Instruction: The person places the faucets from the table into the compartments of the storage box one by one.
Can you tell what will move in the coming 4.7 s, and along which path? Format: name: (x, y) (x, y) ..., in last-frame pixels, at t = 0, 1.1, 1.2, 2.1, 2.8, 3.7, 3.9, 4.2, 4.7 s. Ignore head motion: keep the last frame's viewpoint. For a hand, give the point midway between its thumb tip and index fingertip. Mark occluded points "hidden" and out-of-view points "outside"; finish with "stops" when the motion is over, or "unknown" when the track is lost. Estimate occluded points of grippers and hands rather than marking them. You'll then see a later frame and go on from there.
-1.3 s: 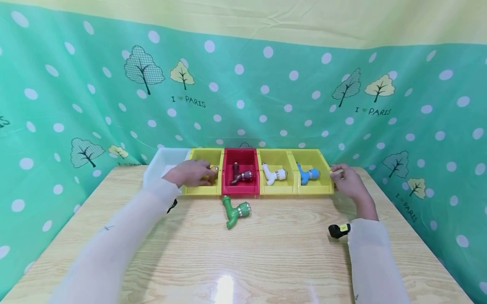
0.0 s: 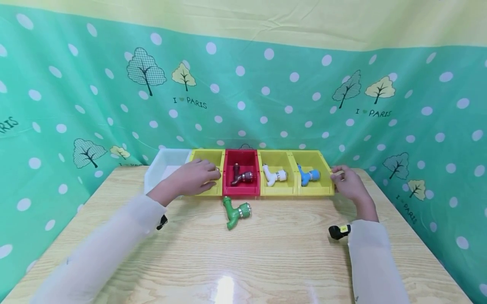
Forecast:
green faucet: (236, 213) (237, 213) (237, 213) (235, 210) (215, 197) (176, 175) (169, 173) (161, 172) (168, 172)
left hand: (212, 185) (233, 227) (234, 228) (232, 227) (210, 211) (172, 188) (164, 186) (156, 184) (162, 184)

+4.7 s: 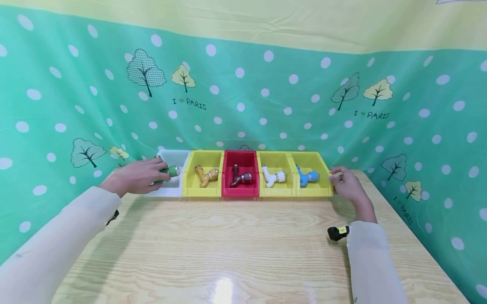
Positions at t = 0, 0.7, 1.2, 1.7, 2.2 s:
left hand: (161, 184) (169, 183) (171, 185) stops

